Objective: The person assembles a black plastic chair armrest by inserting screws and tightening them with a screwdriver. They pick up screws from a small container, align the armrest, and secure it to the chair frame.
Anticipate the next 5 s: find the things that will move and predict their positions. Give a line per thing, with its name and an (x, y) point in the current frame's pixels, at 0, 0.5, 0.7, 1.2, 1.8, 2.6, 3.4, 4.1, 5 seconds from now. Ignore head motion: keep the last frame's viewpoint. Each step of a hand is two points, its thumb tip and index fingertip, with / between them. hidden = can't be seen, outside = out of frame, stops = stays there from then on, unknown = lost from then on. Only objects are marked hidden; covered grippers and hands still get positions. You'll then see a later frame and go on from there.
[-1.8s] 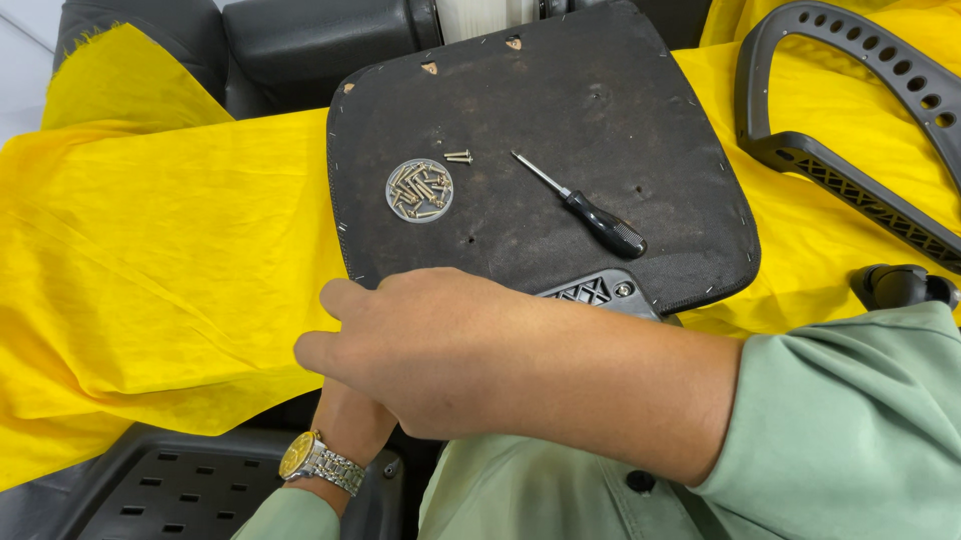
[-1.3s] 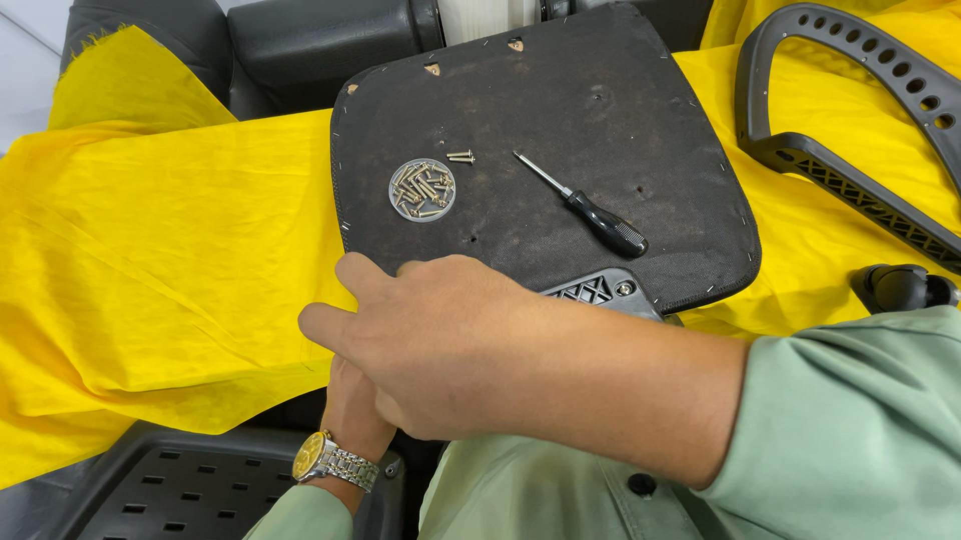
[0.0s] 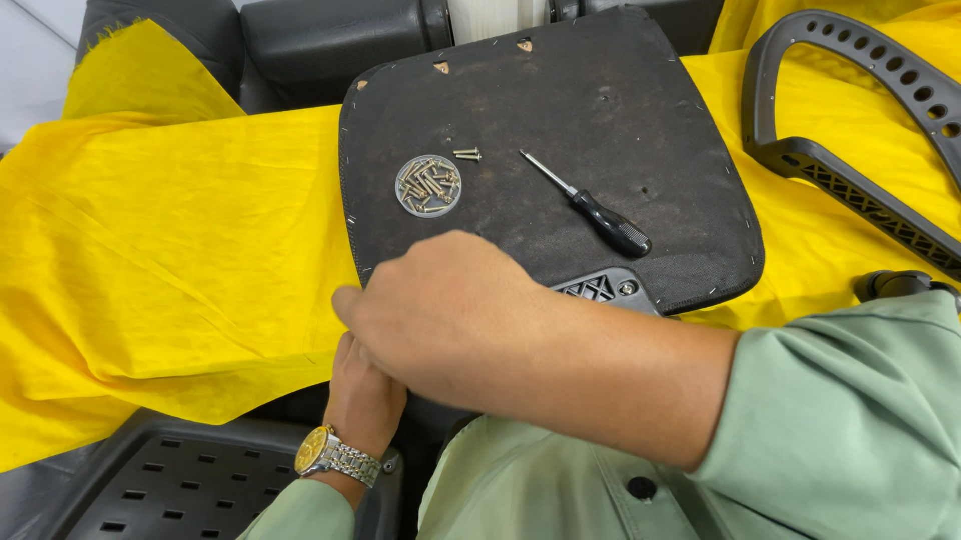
black plastic lattice armrest: (577, 291) (571, 298) (562, 307) (625, 276) (569, 306) (606, 295) (585, 303) hidden (542, 331)
left hand: (405, 352)/(408, 330) (408, 352)/(412, 323) (414, 351)/(415, 326) (406, 359)/(406, 341) (411, 359)/(413, 345) (424, 360)/(423, 341) (442, 364)/(442, 324) (435, 387)/(452, 345) (436, 383)/(423, 327)
right hand: (400, 353)/(375, 314) (399, 383)/(365, 353) (404, 383)/(360, 343) (426, 366)/(374, 342) (405, 370)/(369, 327) (421, 399)/(359, 368) (435, 383)/(386, 355) (445, 372)/(390, 329) (565, 226)/(559, 204)

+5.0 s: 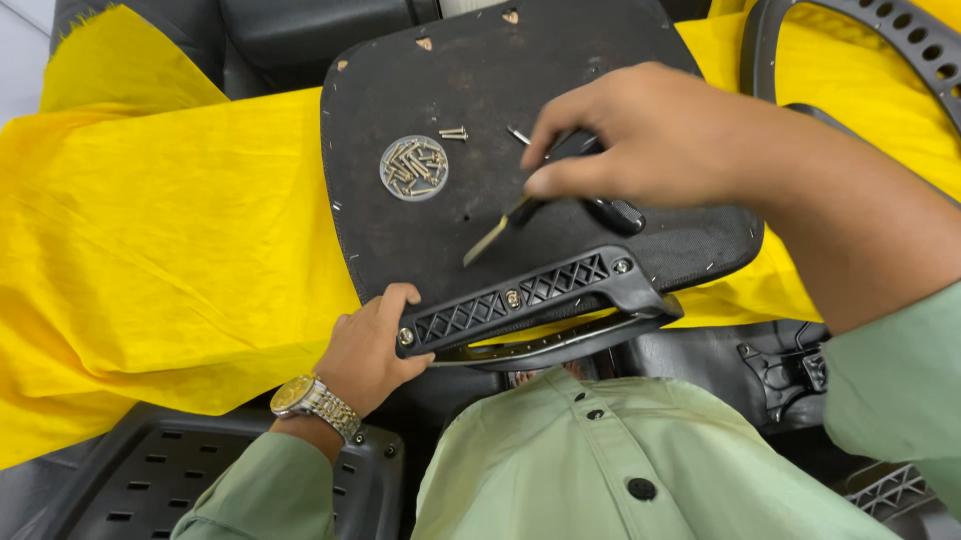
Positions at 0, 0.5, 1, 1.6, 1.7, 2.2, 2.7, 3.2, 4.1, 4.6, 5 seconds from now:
black-handled flat screwdriver with thin shaft: (538, 199) (554, 190) (555, 211) stops
black-handled screwdriver with thick shaft: (599, 202) (599, 202) (599, 202) (599, 202) (599, 202) (629, 142) (570, 163) (611, 179) stops
black plastic lattice armrest: (533, 303) (529, 295) (569, 283) (579, 282) (503, 318) (525, 309) (526, 305) (560, 278) (567, 292) stops
left hand: (426, 358)/(411, 303) (426, 352)/(397, 301) (430, 358)/(405, 305) (429, 366)/(405, 316) (428, 365)/(403, 313) (429, 360)/(378, 315) (359, 348)/(413, 366) (419, 367)/(383, 308) (430, 354)/(412, 361) (430, 354)/(413, 359) (429, 350)/(419, 357)
right hand: (551, 191)/(545, 168) (604, 210)/(592, 175) (461, 332)/(425, 320) (479, 317)/(429, 309) (513, 254)/(473, 233) (647, 165)/(646, 125) (569, 199)/(559, 166) (466, 351)/(416, 305) (479, 366)/(435, 328) stops

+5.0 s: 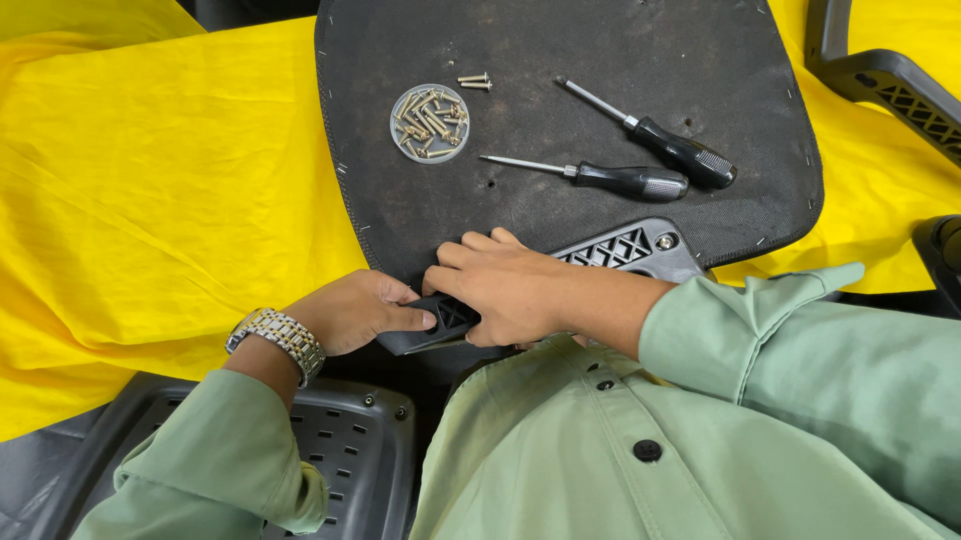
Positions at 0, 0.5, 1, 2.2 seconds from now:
black plastic lattice armrest: (580, 258) (569, 266) (573, 272) (599, 253)
left hand: (432, 319)/(421, 323) (432, 310)/(428, 320) (406, 310)/(412, 316) (387, 310)/(386, 315)
right hand: (479, 341)/(436, 299) (431, 340)/(433, 301) (432, 335)/(434, 315) (429, 339)/(432, 318)

